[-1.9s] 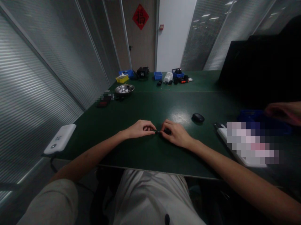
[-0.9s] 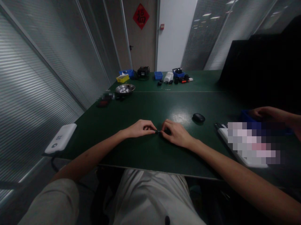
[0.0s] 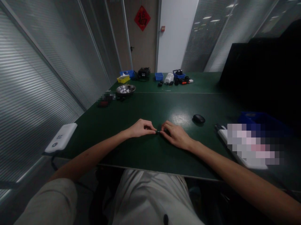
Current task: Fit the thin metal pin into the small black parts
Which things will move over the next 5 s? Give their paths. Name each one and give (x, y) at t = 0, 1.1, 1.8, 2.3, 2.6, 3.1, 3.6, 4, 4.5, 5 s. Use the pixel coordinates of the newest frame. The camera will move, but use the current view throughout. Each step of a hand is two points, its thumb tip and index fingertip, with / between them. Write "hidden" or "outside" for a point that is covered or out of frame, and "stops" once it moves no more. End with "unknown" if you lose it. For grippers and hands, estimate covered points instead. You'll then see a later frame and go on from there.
left hand: (156, 134)/(156, 132) (156, 134)/(156, 132) (155, 135)/(156, 132) (155, 135)/(157, 132) (155, 135)/(157, 132) (156, 134)/(158, 132) (157, 134)/(158, 131) (156, 130)/(156, 130) (154, 126)/(156, 126) (155, 131)/(156, 129)

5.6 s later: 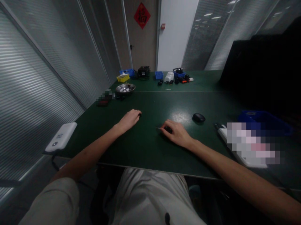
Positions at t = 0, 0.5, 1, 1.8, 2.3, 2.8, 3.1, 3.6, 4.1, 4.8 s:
small black part: (141, 115) (111, 108) hidden hidden hidden hidden hidden hidden hidden hidden
small black part: hidden hidden hidden hidden hidden hidden (117, 109) (155, 128) stops
left hand: (140, 118)/(142, 115) (112, 109)/(113, 106) (106, 107)/(107, 105) unknown

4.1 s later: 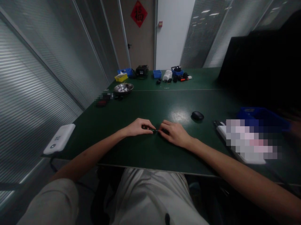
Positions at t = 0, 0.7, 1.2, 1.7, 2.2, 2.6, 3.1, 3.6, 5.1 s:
left hand: (153, 134)/(156, 130) (152, 133)/(155, 131) (152, 133)/(155, 130) (152, 133)/(154, 131) (152, 127)/(154, 126) (153, 126)/(154, 126) (153, 133)/(156, 132) (151, 128)/(155, 125) (98, 108)/(100, 106)

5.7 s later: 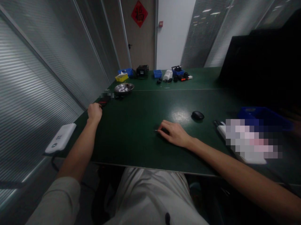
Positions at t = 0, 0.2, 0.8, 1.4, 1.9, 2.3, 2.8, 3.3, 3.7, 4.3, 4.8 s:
small black part: hidden hidden hidden (146, 115) (154, 129) (156, 130) (155, 130) (154, 129) stops
left hand: (100, 108)/(101, 107) (100, 108)/(101, 107) (100, 108)/(101, 107) (142, 115)/(145, 114) (154, 131)/(155, 126) (154, 131)/(156, 129) (154, 131)/(157, 130) (154, 132)/(157, 130) (149, 128)/(152, 126) (152, 124)/(155, 123) (151, 129)/(155, 126)

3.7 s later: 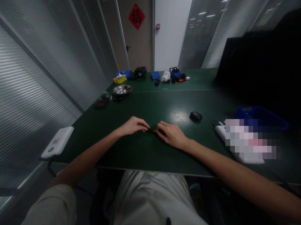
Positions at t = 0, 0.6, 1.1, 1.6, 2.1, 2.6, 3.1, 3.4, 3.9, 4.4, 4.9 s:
thin metal pin: (154, 131) (155, 131) (156, 130) (156, 130) (156, 130) (156, 130) (155, 132) (155, 132) (155, 132) (155, 131) (159, 125)
small black part: (150, 130) (151, 130) (152, 129) (133, 114) hidden hidden hidden hidden hidden hidden hidden
left hand: (147, 130)/(150, 128) (150, 125)/(153, 124) (150, 130)/(153, 128) (132, 116)/(135, 113) (94, 112)/(93, 111) (94, 111)/(93, 110) (95, 109)/(95, 109) (95, 110)/(94, 110) (93, 111)/(93, 110) (92, 111)/(91, 110) (146, 124)/(147, 122)
right hand: (157, 132)/(158, 132) (158, 132)/(158, 132) (158, 131)/(159, 131) (158, 131)/(159, 131) (159, 131)/(160, 132) (159, 131)/(159, 131) (158, 133)/(159, 133) (158, 133)/(159, 133) (158, 133)/(159, 133) (158, 132)/(159, 132) (161, 127)/(162, 127)

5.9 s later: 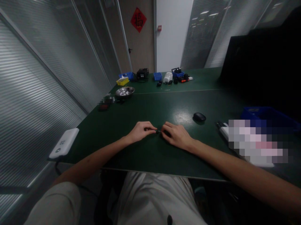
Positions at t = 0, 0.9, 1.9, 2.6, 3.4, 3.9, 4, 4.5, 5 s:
small black part: (158, 131) (157, 132) (156, 132) (158, 132) (109, 109) hidden hidden hidden hidden
left hand: (156, 132)/(158, 131) (157, 134)/(159, 132) (150, 131)/(158, 130) (155, 133)/(158, 134) (109, 110)/(109, 108) (106, 109)/(108, 109) stops

